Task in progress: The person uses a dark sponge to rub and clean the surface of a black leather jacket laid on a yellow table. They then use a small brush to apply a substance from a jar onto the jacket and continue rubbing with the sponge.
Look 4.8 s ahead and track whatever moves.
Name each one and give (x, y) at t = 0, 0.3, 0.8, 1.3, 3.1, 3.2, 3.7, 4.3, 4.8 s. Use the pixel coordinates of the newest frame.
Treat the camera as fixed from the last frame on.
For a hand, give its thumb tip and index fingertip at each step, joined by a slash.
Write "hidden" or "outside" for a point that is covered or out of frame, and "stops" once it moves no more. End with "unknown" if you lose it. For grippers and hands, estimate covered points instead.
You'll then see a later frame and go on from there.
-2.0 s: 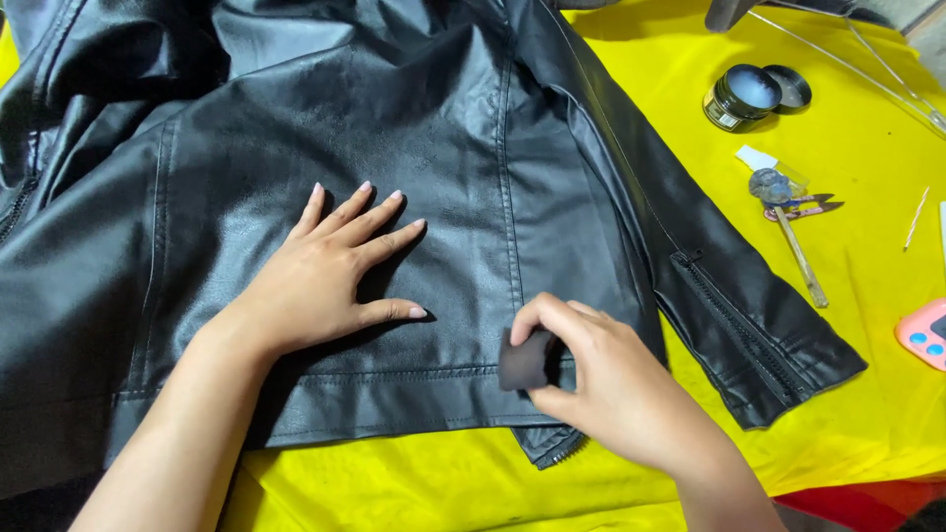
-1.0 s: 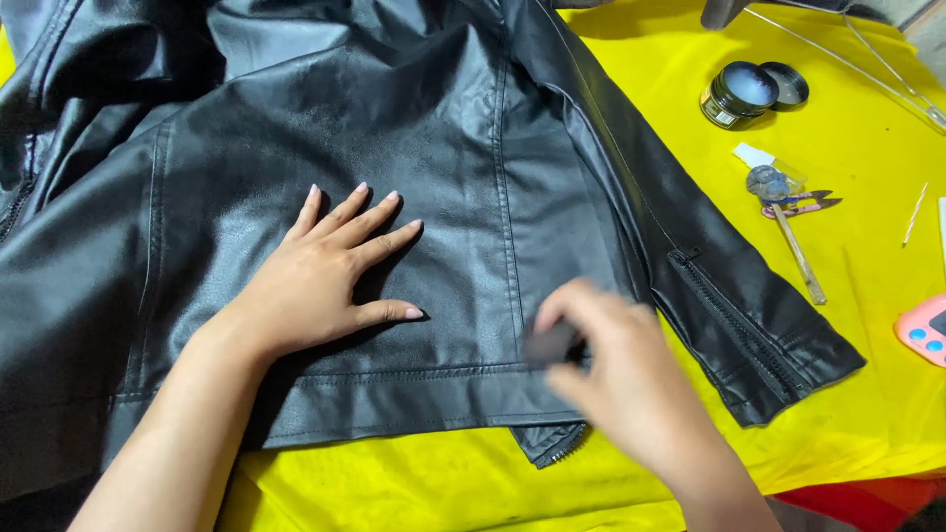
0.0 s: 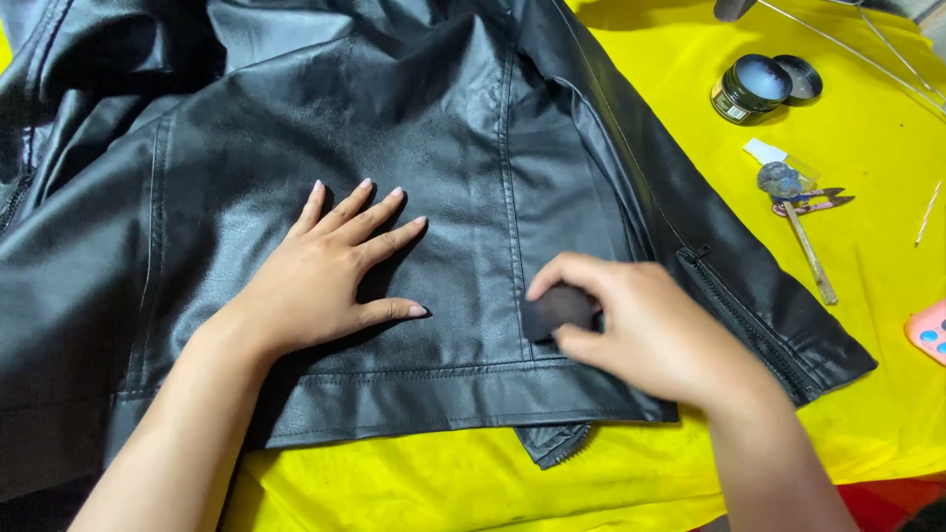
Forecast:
dark sponge: (557, 312) (549, 297) (588, 228) (533, 288) (575, 283) (597, 287) (512, 353) (471, 380) (514, 318)
black leather jacket: (386, 219) (386, 219) (386, 219) (386, 219) (386, 219) (380, 210) (388, 203) (402, 192) (402, 192)
left hand: (421, 317)/(424, 219) (422, 316)/(425, 219) (420, 315)/(426, 218) (420, 315)/(426, 219) (245, 194)/(206, 110) (159, 193)/(85, 143) unknown
right hand: (567, 341)/(535, 307) (551, 326)/(525, 294) (586, 277)/(593, 199) (530, 316)/(525, 239) (585, 310)/(574, 266) (609, 308)/(602, 271) (526, 377)/(512, 332) (484, 407)/(468, 365) (537, 333)/(513, 292)

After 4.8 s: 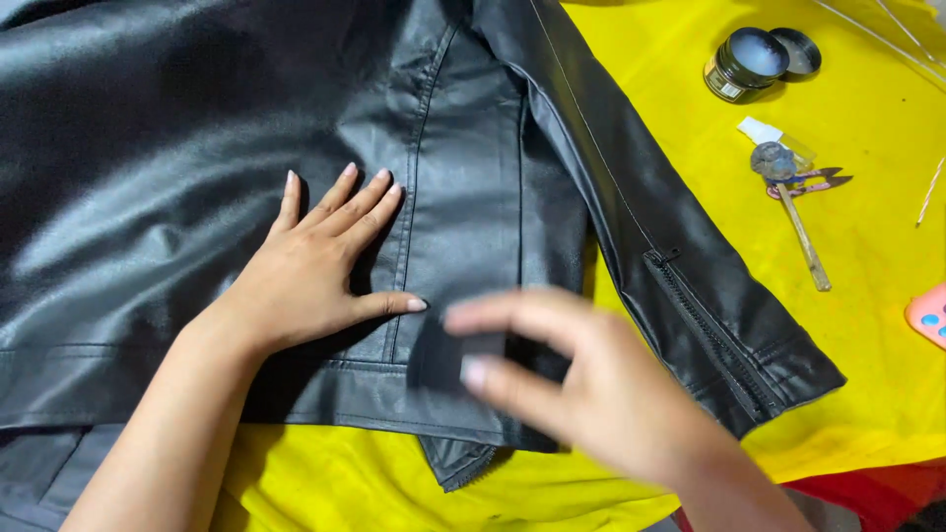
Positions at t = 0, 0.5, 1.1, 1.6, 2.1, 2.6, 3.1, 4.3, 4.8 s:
dark sponge: (451, 356) (445, 224) (438, 220) (435, 221) (425, 264) (466, 348) (504, 334) (516, 384) (602, 314)
left hand: (418, 310)/(400, 185) (412, 339)/(398, 190) (413, 339)/(398, 191) (410, 340)/(398, 190) (372, 340)/(365, 184) stops
right hand: (473, 375)/(452, 325) (452, 249)/(427, 215) (440, 240)/(414, 215) (438, 247)/(413, 225) (426, 285)/(404, 266) (474, 362)/(444, 351) (491, 353)/(477, 331) (511, 407)/(498, 380) (585, 345)/(575, 306)

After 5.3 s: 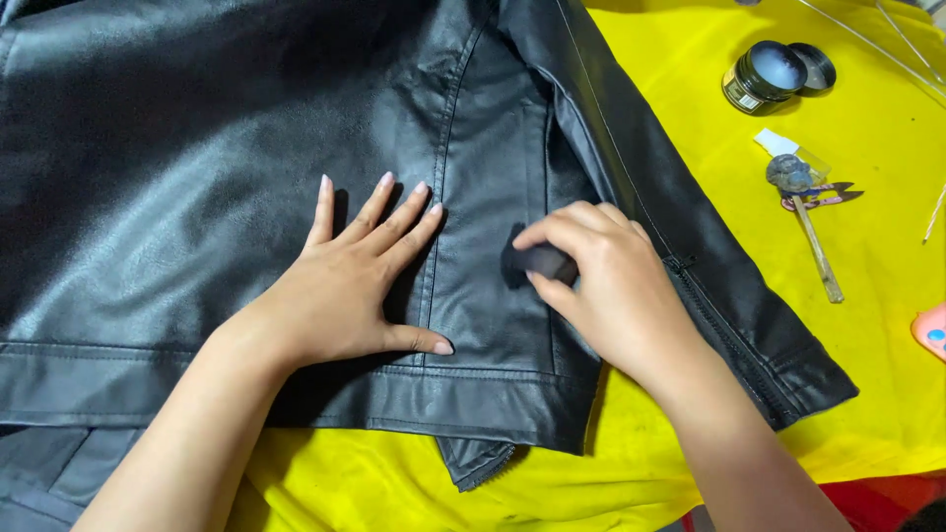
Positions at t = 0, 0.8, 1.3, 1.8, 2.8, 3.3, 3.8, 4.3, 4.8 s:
dark sponge: (537, 262) (503, 258) (472, 301) (495, 273) (599, 225) (508, 267) (504, 251) (504, 186) (481, 217)
left hand: (449, 356)/(442, 206) (449, 357)/(443, 208) (442, 318)/(443, 208) (424, 280)/(442, 211) (403, 248)/(399, 174) (414, 256)/(411, 180) (443, 295)/(427, 183) (440, 304)/(421, 185) (439, 304)/(421, 184)
right hand: (528, 292)/(513, 263) (494, 287)/(476, 264) (471, 322)/(454, 298) (494, 298)/(479, 271) (585, 246)/(579, 203) (525, 217)/(528, 228) (506, 283)/(483, 226) (500, 203)/(485, 171) (471, 226)/(464, 206)

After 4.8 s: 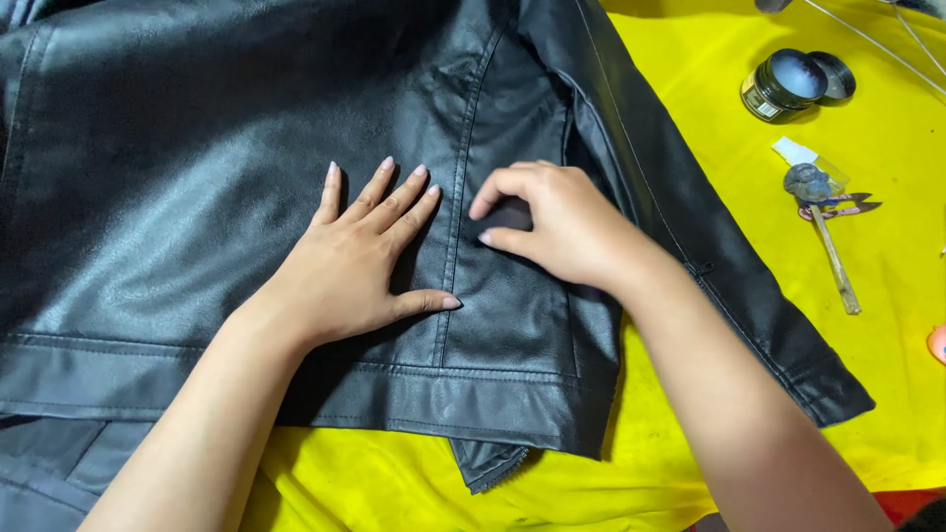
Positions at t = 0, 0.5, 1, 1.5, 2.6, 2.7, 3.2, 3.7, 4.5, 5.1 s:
dark sponge: (498, 220) (500, 185) (487, 187) (534, 197) (573, 258) (565, 206) (530, 177) (526, 196) (577, 309) (531, 207)
right hand: (488, 230)/(482, 209) (485, 201)/(484, 178) (471, 212)/(466, 191) (523, 214)/(516, 201) (567, 279)/(552, 267) (544, 235)/(541, 203) (511, 200)/(506, 173) (527, 208)/(515, 195) (577, 332)/(570, 327) (525, 224)/(520, 205)

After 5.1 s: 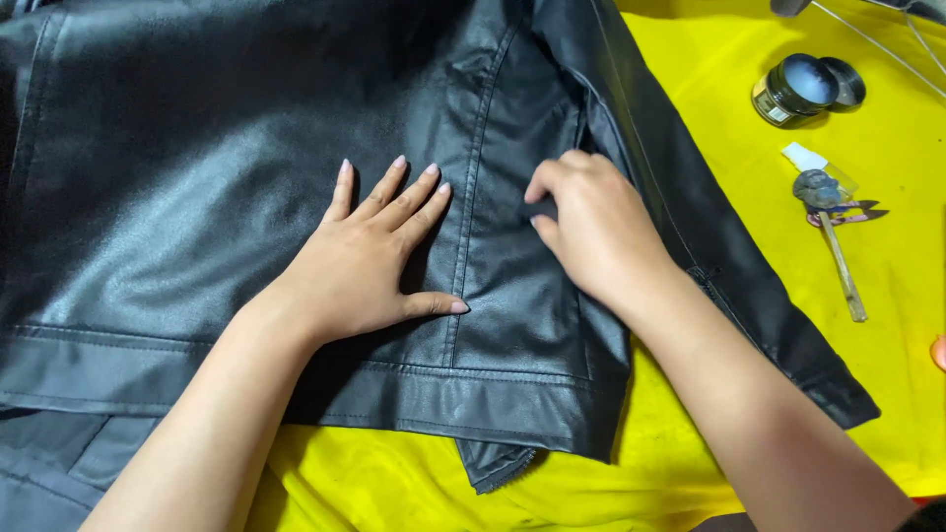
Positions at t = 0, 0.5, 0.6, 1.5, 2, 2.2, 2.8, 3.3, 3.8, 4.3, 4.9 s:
dark sponge: (542, 208) (576, 305) (579, 207) (513, 306) (727, 106) (760, 115) (700, 165) stops
black leather jacket: (404, 208) (404, 208) (404, 208) (404, 208) (404, 208) (404, 208) (404, 208) (404, 196) (383, 189) stops
wooden stick brush with blue-gray padded tip: (829, 236) (829, 236) (829, 236) (829, 236) (829, 236) (829, 236) (814, 233) (726, 202) (594, 192) (542, 222) (531, 233)
left hand: (464, 312)/(449, 185) (462, 312)/(450, 186) (462, 312)/(449, 186) (458, 311)/(451, 185) (459, 312)/(450, 186) (457, 313)/(450, 188) (458, 312)/(451, 185) (451, 288)/(448, 183) (448, 225)/(402, 153) (452, 226)/(412, 146) (411, 204)/(399, 149)
right hand: (536, 225)/(532, 207) (556, 328)/(547, 304) (548, 225)/(549, 192) (495, 323)/(473, 292) (692, 104)/(723, 66) (720, 116)/(752, 85) (814, 252)/(821, 245) (701, 223)/(697, 185) (579, 197)/(561, 175) (540, 232)/(538, 223) (537, 241)/(535, 234)

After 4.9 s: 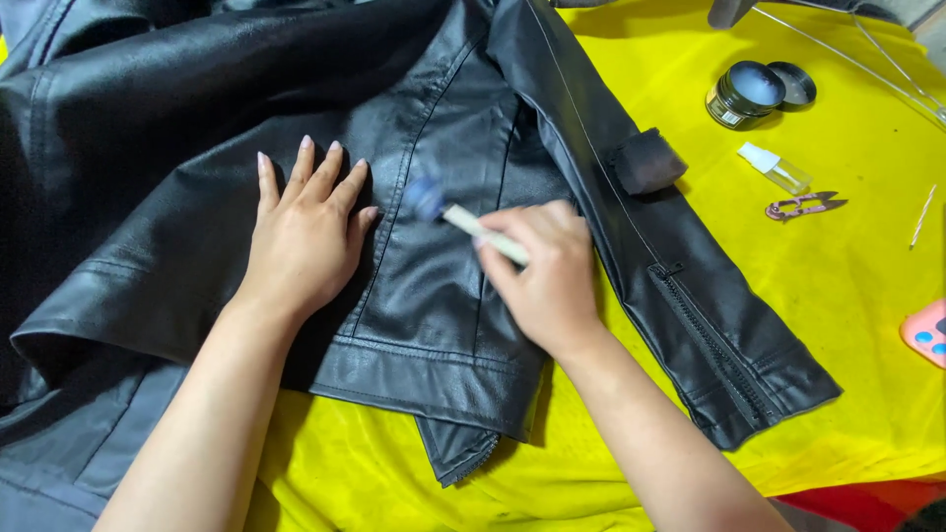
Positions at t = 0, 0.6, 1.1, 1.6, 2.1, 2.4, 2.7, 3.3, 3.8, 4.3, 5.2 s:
wooden stick brush with blue-gray padded tip: (469, 223) (474, 227) (471, 230) (481, 219) (474, 227) (475, 224) (463, 230) (459, 234) (469, 228) (447, 217) (487, 229)
left hand: (374, 211)/(363, 162) (375, 213)/(364, 163) (372, 210)/(361, 200) (362, 217)/(359, 193) (363, 217)/(361, 190) (368, 215)/(365, 191) (387, 200)/(391, 194) (385, 196)/(391, 201) (355, 188)/(344, 187) (356, 189)/(337, 193) (371, 187)/(358, 192)
right hand: (488, 237)/(485, 230) (480, 245)/(482, 240) (483, 240)/(483, 239) (488, 238)/(489, 233) (490, 241)/(488, 234) (486, 239)/(485, 230) (476, 244)/(473, 237) (475, 249)/(475, 243) (484, 242)/(478, 233) (472, 241)/(462, 223) (514, 248)/(506, 245)

